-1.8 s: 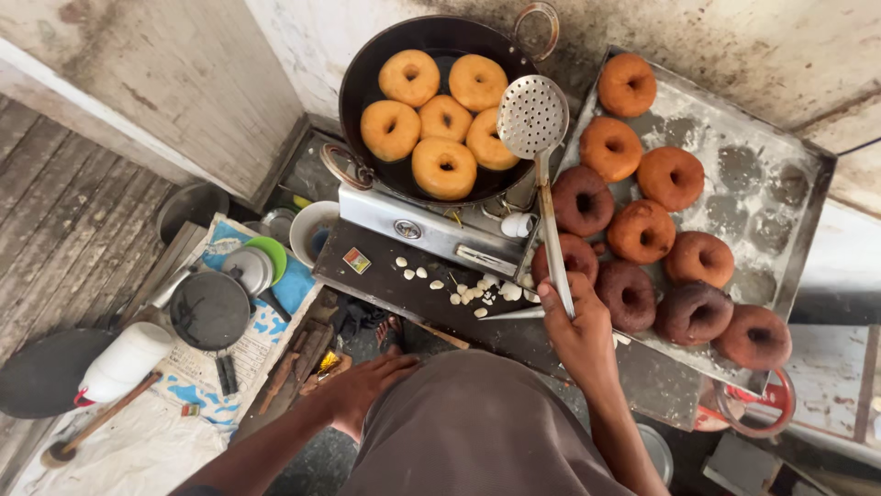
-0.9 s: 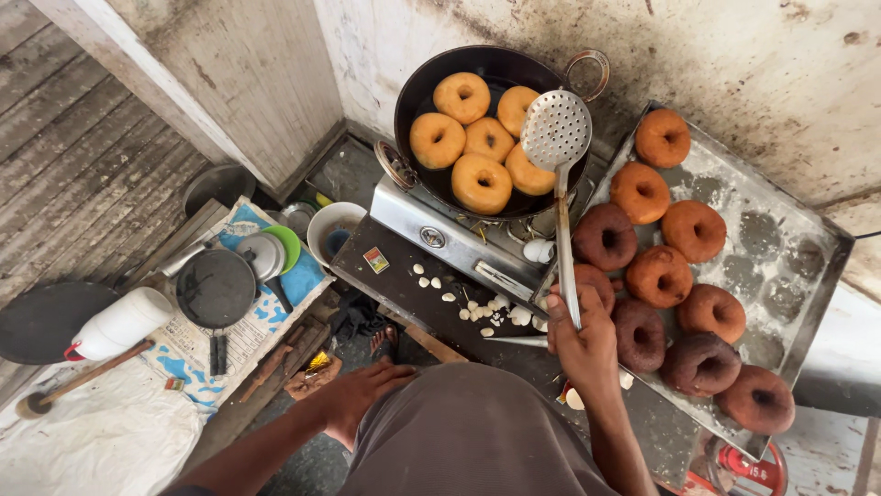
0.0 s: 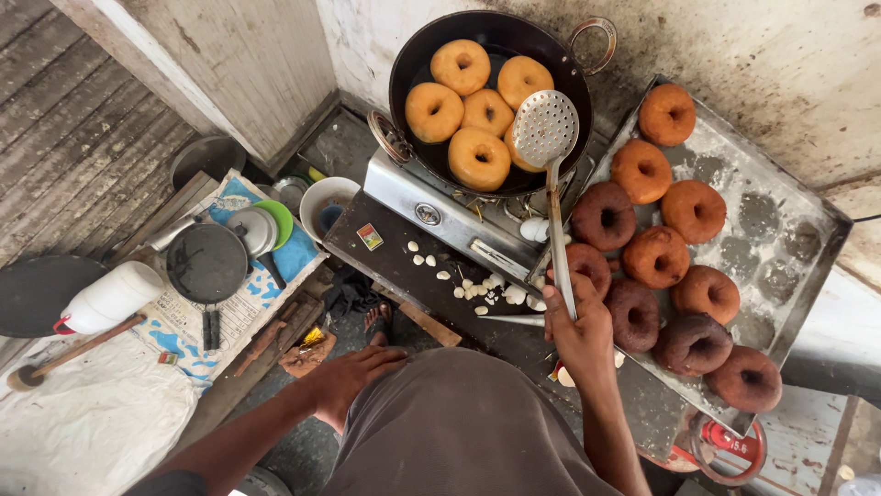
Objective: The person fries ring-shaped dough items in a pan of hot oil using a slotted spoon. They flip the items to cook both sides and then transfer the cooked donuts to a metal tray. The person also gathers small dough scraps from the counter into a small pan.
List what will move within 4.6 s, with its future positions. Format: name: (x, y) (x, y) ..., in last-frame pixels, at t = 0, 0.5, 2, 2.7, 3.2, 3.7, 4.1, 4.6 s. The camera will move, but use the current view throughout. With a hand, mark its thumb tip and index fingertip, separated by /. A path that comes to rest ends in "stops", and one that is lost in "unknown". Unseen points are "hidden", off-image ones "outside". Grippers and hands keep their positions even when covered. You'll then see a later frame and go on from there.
metal slotted spoon: (552, 171) (547, 169) (528, 165) (525, 167) (526, 169) (534, 171) (530, 168) (516, 143)
right hand: (547, 288)/(547, 274) (544, 287)/(544, 272) (544, 288)/(546, 267) (543, 282)/(547, 263) (541, 280)/(545, 262) (545, 279)/(549, 261) (544, 277)/(547, 258) (533, 227)/(543, 208)

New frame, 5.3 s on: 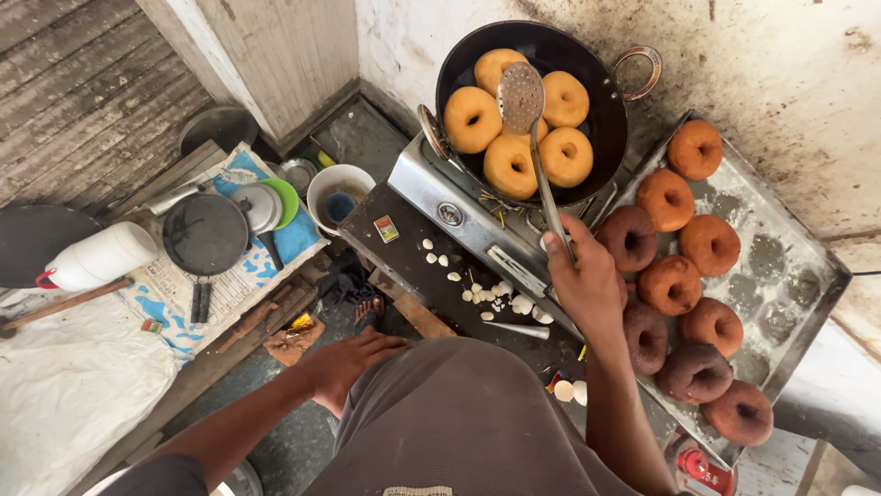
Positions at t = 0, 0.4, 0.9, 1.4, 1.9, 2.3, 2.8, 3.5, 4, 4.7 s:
metal slotted spoon: (534, 141) (500, 156) (538, 146) (514, 114) (583, 98) (552, 106) (526, 86) (581, 109) (559, 174) (528, 194)
golden ring donut: (471, 120) (471, 120) (481, 111) (470, 96) (483, 113) stops
golden ring donut: (497, 72) (497, 72) (497, 72) (497, 72) (497, 72) (497, 72) (480, 64) (502, 70) stops
right hand: (550, 238)/(558, 217) (530, 270)/(536, 245) (546, 241)/(555, 218) (527, 219)/(533, 196) (581, 188)/(591, 171) (557, 168)/(564, 157) (537, 179)/(540, 161) (595, 198)/(606, 178) (598, 262)/(604, 241) (582, 297)/(582, 271)

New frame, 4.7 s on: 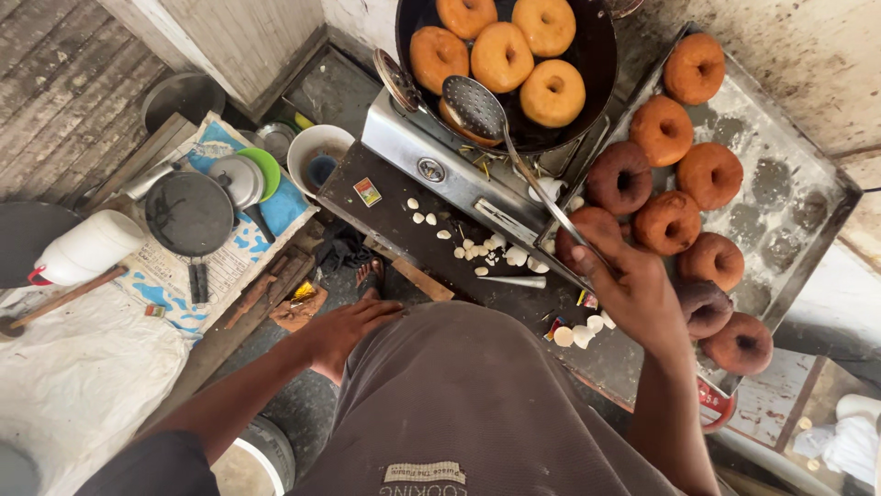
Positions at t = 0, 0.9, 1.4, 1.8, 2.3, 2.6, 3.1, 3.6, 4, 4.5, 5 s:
metal slotted spoon: (509, 145) (595, 93) (603, 99) (545, 128) (587, 118) (549, 129) (572, 131) (582, 129) (586, 112) (575, 96) (528, 65)
golden ring donut: (552, 92) (552, 92) (538, 102) (530, 105) (563, 92) (592, 52) stops
golden ring donut: (471, 118) (523, 112) stops
golden ring donut: (501, 56) (501, 56) (501, 56) (501, 56) (501, 56) (501, 56) (501, 56) (501, 56) (501, 56) (504, 51) (475, 41)
right hand: (575, 253)/(574, 224) (636, 180)/(640, 161) (660, 210)/(667, 184) (614, 230)/(621, 206) (643, 229)/(651, 205) (609, 231)/(612, 209) (616, 230)/(622, 210) (621, 226)/(630, 208) (611, 198)/(611, 186) (598, 184)/(603, 170) (560, 162)/(563, 144)

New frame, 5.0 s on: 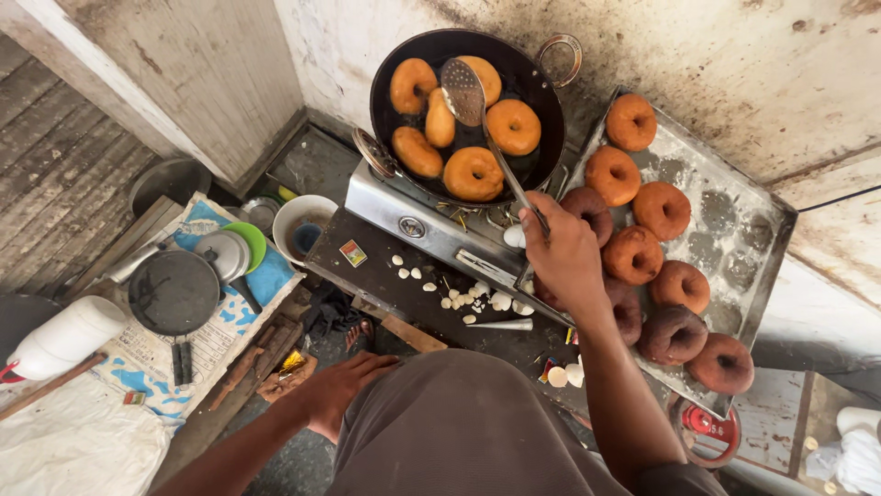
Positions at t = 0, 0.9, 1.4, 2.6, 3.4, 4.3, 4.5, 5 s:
metal slotted spoon: (487, 134) (497, 140) (545, 101) (536, 109) (530, 94) (495, 108) (486, 110) (502, 101)
golden ring donut: (440, 117) (470, 129) stops
right hand: (524, 212)/(526, 196) (534, 211)/(535, 195) (564, 178)/(569, 163) (560, 176)/(563, 167) (563, 158)/(563, 149) (532, 166)/(532, 152) (526, 173)/(525, 157) (537, 174)/(538, 160)

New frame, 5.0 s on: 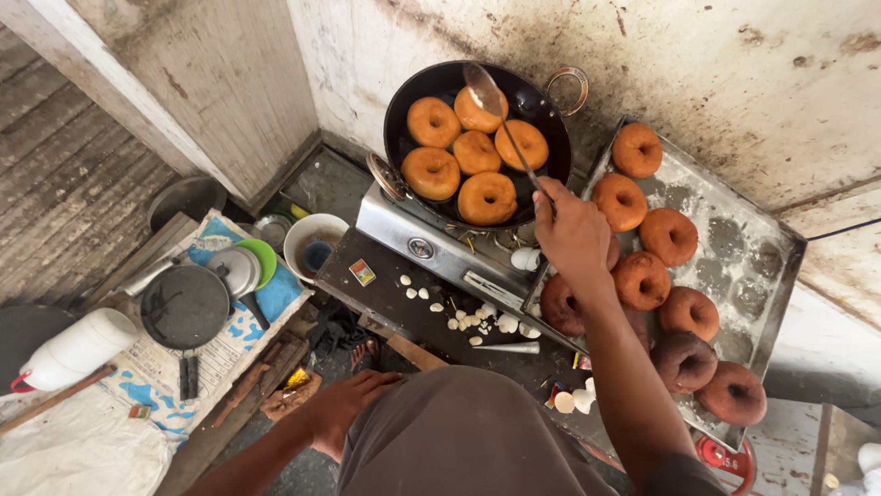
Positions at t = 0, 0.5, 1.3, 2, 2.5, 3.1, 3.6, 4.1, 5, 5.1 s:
metal slotted spoon: (504, 124) (513, 154) (535, 180) (490, 170) (471, 174) (513, 167) (487, 177) (488, 174) (492, 174) (499, 169)
golden ring donut: (476, 153) (476, 153) (467, 151) (460, 146) (461, 149) (463, 151) (466, 153) (467, 156) (476, 152) (476, 152)
right hand: (537, 194)/(539, 181) (556, 237)/(561, 223) (568, 257)/(571, 242) (531, 250)/(531, 235) (524, 248)/(523, 233) (557, 260)/(560, 243) (530, 257)/(528, 238) (533, 255)/(533, 237) (545, 256)/(547, 239) (552, 255)/(555, 236)

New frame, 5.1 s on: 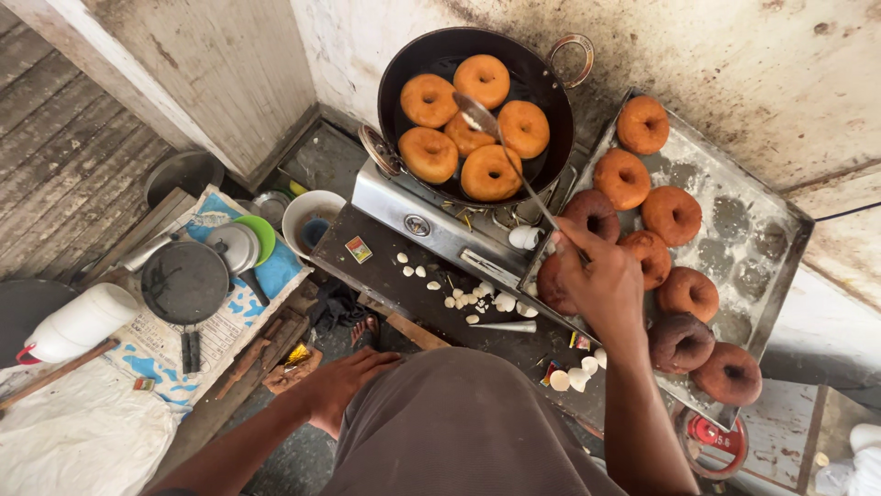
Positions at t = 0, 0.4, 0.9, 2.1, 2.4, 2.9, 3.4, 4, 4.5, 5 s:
metal slotted spoon: (502, 145) (541, 166) (486, 170) (487, 157) (495, 157) (486, 138) (470, 140) (490, 144) (501, 152) (454, 123)
right hand: (557, 236)/(561, 216) (602, 264)/(607, 244) (553, 269)/(553, 244) (529, 234)/(532, 220) (542, 244)/(546, 226) (529, 225)/(533, 211) (525, 232)/(526, 215) (534, 228)/(541, 213) (542, 237)/(546, 222) (509, 204)/(514, 188)

